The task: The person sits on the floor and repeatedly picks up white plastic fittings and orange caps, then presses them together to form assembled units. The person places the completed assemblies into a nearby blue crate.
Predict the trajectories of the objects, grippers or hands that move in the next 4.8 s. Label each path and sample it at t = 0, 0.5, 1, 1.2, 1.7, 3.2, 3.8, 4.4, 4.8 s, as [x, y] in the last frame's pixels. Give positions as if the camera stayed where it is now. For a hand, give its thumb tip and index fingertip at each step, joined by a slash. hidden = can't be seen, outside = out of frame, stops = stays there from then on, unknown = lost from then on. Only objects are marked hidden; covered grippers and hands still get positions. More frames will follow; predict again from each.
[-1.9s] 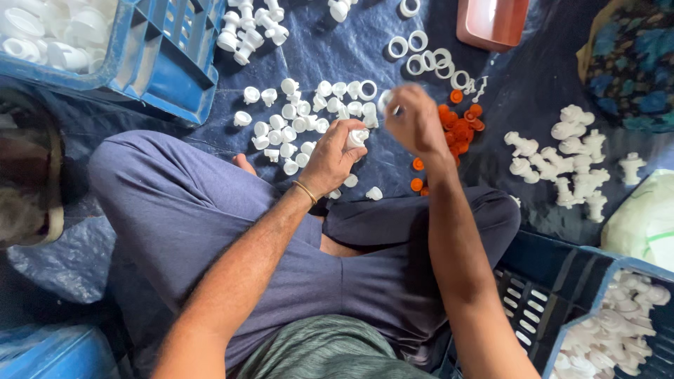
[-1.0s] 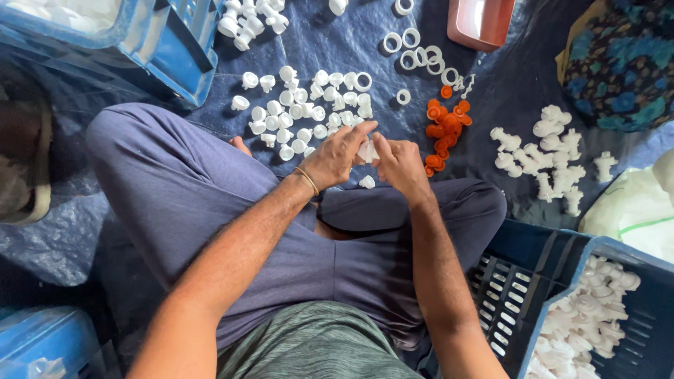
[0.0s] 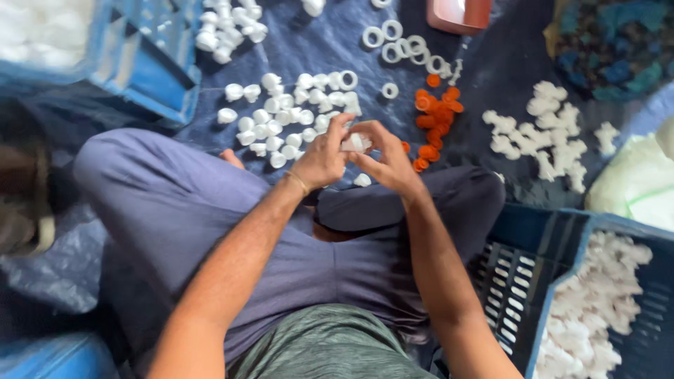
white plastic tap body: [355, 142] [341, 149] [342, 152] [351, 149] [501, 152] stops
white plastic tap body: hidden hidden hidden hidden [210, 33] [338, 124] [338, 132] [337, 129] [326, 121]
orange cap: hidden hidden hidden hidden hidden [389, 109] [344, 130] [340, 128] [327, 120]
left hand: [350, 150]/[349, 114] [349, 159]/[346, 126] [342, 159]/[354, 136] [353, 157]/[356, 110] [242, 45]/[223, 18] [341, 131]/[343, 112] [341, 140]/[343, 118] [343, 137]/[345, 115] [328, 116]/[337, 115]
right hand: [353, 156]/[357, 134] [345, 136]/[346, 139] [346, 132]/[344, 135] [354, 130]/[346, 136] [466, 110]/[456, 114] [398, 108]/[398, 102] [350, 136]/[350, 125] [365, 136]/[355, 127] [384, 139]/[390, 133]

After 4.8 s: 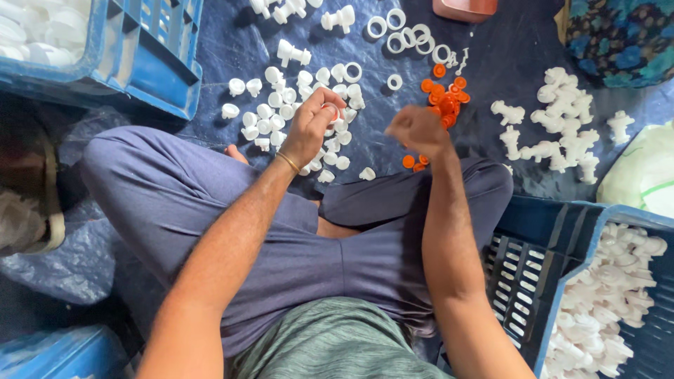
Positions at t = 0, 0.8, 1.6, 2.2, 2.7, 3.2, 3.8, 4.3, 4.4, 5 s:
white plastic tap body: [330, 114] [336, 123] [345, 125] [339, 111] [358, 124] [364, 134] [363, 133] [358, 133] [358, 137] [343, 144]
white plastic ring: [352, 72] [352, 72] [352, 72] [370, 73] [361, 123] [365, 134] [366, 132] [361, 132] hidden hidden
small white plastic spindle: hidden [358, 117] [348, 123] [345, 109] [361, 121] [367, 127] [374, 134] hidden hidden hidden
left hand: [332, 108]/[341, 107] [352, 122]/[352, 124] [357, 133]/[354, 112] [350, 119]/[340, 99] [358, 132]/[361, 103] [356, 138]/[369, 108] [355, 141]/[364, 100] [358, 143]/[362, 102] [352, 146]/[361, 105] [349, 147]/[357, 122]
right hand: [389, 131]/[396, 125] [358, 125]/[363, 112] [357, 122]/[358, 119] [368, 85]/[368, 75] [367, 139]/[364, 109] [372, 120]/[372, 143] [380, 120]/[373, 130] [361, 132]/[364, 128] [361, 127]/[364, 134] [359, 131]/[361, 126]

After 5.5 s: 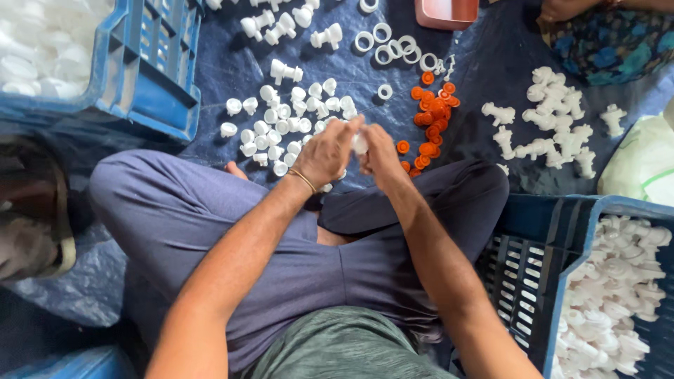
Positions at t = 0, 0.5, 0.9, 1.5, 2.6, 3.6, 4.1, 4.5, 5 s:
white plastic tap body: [285, 72] [286, 72] [292, 72] [325, 125] [340, 151] [317, 112] [307, 112] [312, 113] [322, 125]
orange cap: hidden hidden hidden [418, 92] [349, 149] [317, 111] [308, 111] [313, 112] [323, 125]
left hand: [347, 150]/[359, 116] [282, 68]/[268, 66] [290, 69]/[280, 74] [337, 136]/[329, 115] [353, 161]/[353, 142] [322, 114]/[328, 102] [324, 110]/[314, 102] [331, 112]/[318, 103] [341, 128]/[335, 116]
right hand: [370, 123]/[363, 132] [440, 90]/[440, 91] [391, 78]/[394, 39] [426, 93]/[427, 88] [351, 154]/[357, 145] [400, 113]/[400, 109] [385, 111]/[390, 86] [393, 129]/[399, 114] [359, 118]/[359, 110]

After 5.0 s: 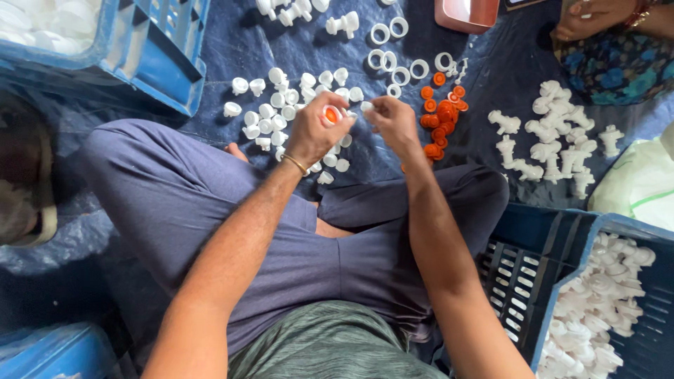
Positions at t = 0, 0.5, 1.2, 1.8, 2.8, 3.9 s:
white plastic tap body: [332, 115] [325, 115] [347, 127] [345, 118] [359, 128] [360, 138]
white plastic ring: [400, 76] [400, 76] [400, 76] [400, 76] [376, 129] [363, 138]
small white plastic spindle: [366, 107] [348, 113] [357, 126] [353, 115] [367, 126] [371, 139]
left hand: [351, 120]/[345, 108] [345, 110]/[341, 114] [367, 145]/[355, 118] [361, 122]/[355, 109] [362, 140]/[369, 118] [359, 143]/[354, 130]
right hand: [367, 112]/[368, 104] [349, 120]/[353, 108] [365, 128]/[367, 125] [408, 97]/[414, 79] [377, 143]/[382, 123] [364, 148]/[366, 131]

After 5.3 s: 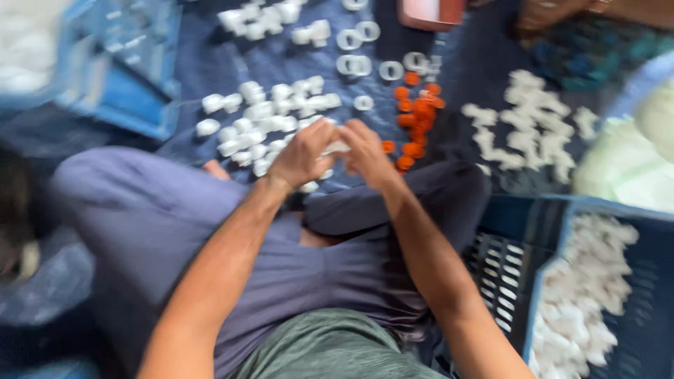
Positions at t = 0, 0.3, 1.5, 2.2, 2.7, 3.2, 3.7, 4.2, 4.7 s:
white plastic tap body: [311, 34] [311, 34] [310, 61] [314, 128] [311, 132] [310, 129] [291, 119] [307, 132] [315, 133]
orange cap: hidden [406, 96] [398, 97] [328, 116] [315, 130] [311, 128] [292, 120] [303, 133] hidden
left hand: [330, 156]/[334, 141] [331, 160]/[324, 149] [323, 72]/[312, 36] [326, 139]/[315, 114] [328, 144]/[315, 113] [330, 142]/[316, 110] [290, 112]/[300, 108] [321, 129]/[316, 118] [322, 123]/[326, 119]
right hand: [336, 148]/[332, 136] [333, 135]/[332, 137] [397, 112]/[401, 102] [334, 121]/[334, 109] [321, 134]/[325, 124] [317, 148]/[315, 129] [357, 124]/[348, 111] [329, 127]/[334, 118] [337, 122]/[336, 119]

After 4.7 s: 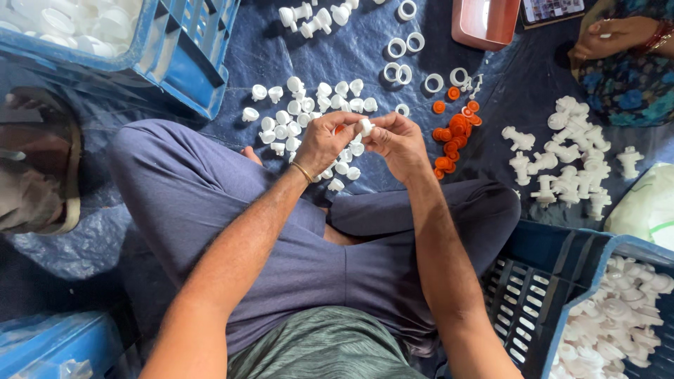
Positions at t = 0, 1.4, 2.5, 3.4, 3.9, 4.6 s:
white plastic ring: [434, 82] [434, 84] [369, 134] [365, 137] [360, 138] [362, 144]
left hand: [362, 126]/[365, 122] [365, 148]/[366, 131] [357, 143]/[367, 117] [366, 151]/[365, 108] [353, 149]/[355, 111] [357, 152]/[351, 139]
right hand: [376, 127]/[375, 124] [415, 102]/[434, 73] [363, 145]/[365, 123] [367, 122]/[366, 134] [365, 146]/[356, 129] [362, 156]/[361, 137]

